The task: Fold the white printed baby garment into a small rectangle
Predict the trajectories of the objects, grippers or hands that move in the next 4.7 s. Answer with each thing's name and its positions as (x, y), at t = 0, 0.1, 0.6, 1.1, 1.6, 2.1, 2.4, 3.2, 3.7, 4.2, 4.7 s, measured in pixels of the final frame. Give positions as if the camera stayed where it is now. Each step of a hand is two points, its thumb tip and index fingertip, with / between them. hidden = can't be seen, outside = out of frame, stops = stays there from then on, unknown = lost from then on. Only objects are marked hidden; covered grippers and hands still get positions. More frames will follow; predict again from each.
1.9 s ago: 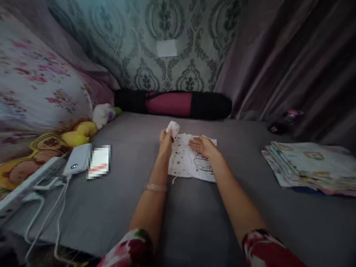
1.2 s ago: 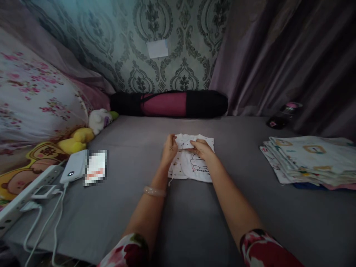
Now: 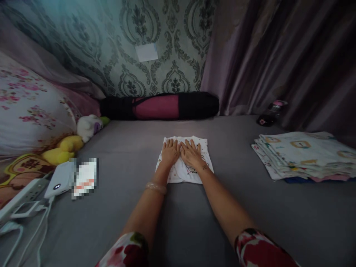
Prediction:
left hand: (179, 145)/(177, 140) (179, 146)/(177, 141) (177, 143)/(174, 138) (177, 146)/(173, 141) (160, 153)/(159, 155) (161, 156)/(160, 157) (160, 156)/(158, 153) (183, 174)/(183, 163) (181, 182)/(179, 181) (174, 178)/(176, 171) (159, 177)/(170, 172)
right hand: (182, 149)/(181, 142) (182, 149)/(181, 143) (185, 145)/(186, 139) (189, 145)/(193, 140) (210, 150)/(210, 154) (206, 155)/(208, 155) (211, 155)/(208, 152) (188, 172)/(188, 161) (186, 184)/(185, 179) (188, 176)/(186, 175) (212, 179)/(194, 170)

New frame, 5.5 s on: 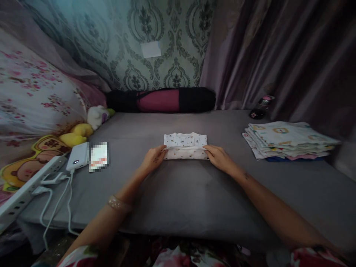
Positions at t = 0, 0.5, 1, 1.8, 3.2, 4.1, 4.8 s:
left hand: (167, 151)/(168, 150) (169, 138)/(170, 136) (169, 135)/(170, 135) (166, 134)/(165, 135) (181, 141)/(180, 136) (180, 140)/(176, 135) (177, 139)/(172, 135)
right hand: (206, 151)/(200, 150) (203, 140)/(198, 137) (204, 136)/(200, 137) (204, 134)/(205, 135) (184, 142)/(181, 136) (185, 140)/(186, 135) (190, 138)/(193, 134)

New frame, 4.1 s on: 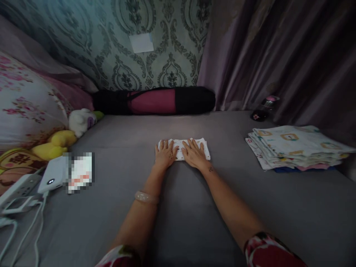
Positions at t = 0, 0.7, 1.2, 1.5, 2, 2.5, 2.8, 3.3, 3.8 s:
left hand: (177, 148)/(173, 142) (173, 147)/(168, 141) (168, 146)/(164, 141) (166, 144)/(164, 139) (158, 143)/(159, 138) (154, 141)/(156, 136) (154, 141)/(156, 136) (151, 140)/(154, 135) (150, 140)/(152, 135)
right hand: (183, 149)/(183, 142) (188, 146)/(192, 140) (195, 146)/(200, 139) (191, 144)/(194, 138) (186, 148)/(187, 142) (171, 149)/(173, 142) (172, 149)/(174, 142) (163, 150)/(166, 143) (157, 149)/(161, 141)

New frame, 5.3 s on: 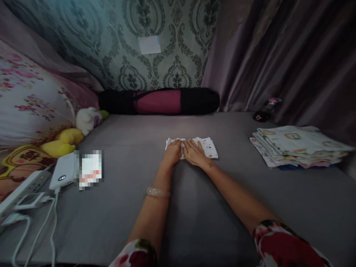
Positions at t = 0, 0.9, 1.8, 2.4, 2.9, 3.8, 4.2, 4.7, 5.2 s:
left hand: (180, 147)/(184, 142) (187, 147)/(186, 143) (181, 146)/(179, 141) (171, 143)/(173, 141) (171, 140)/(173, 137) (169, 146)/(174, 145) (172, 156)/(174, 156) (171, 152)/(177, 149) (190, 149)/(189, 142)
right hand: (184, 147)/(184, 141) (193, 146)/(194, 140) (199, 143)/(202, 139) (205, 143)/(202, 140) (209, 140)/(205, 139) (217, 145)/(210, 145) (218, 156)/(211, 157) (214, 153)/(206, 153) (193, 149)/(191, 141)

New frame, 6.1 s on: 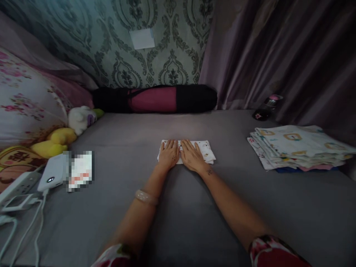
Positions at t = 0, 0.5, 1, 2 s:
left hand: (179, 149)/(178, 142) (182, 149)/(182, 141) (183, 150)/(181, 142) (173, 144)/(171, 138)
right hand: (181, 151)/(180, 142) (187, 149)/(187, 141) (187, 150)/(187, 142) (197, 144)/(201, 137)

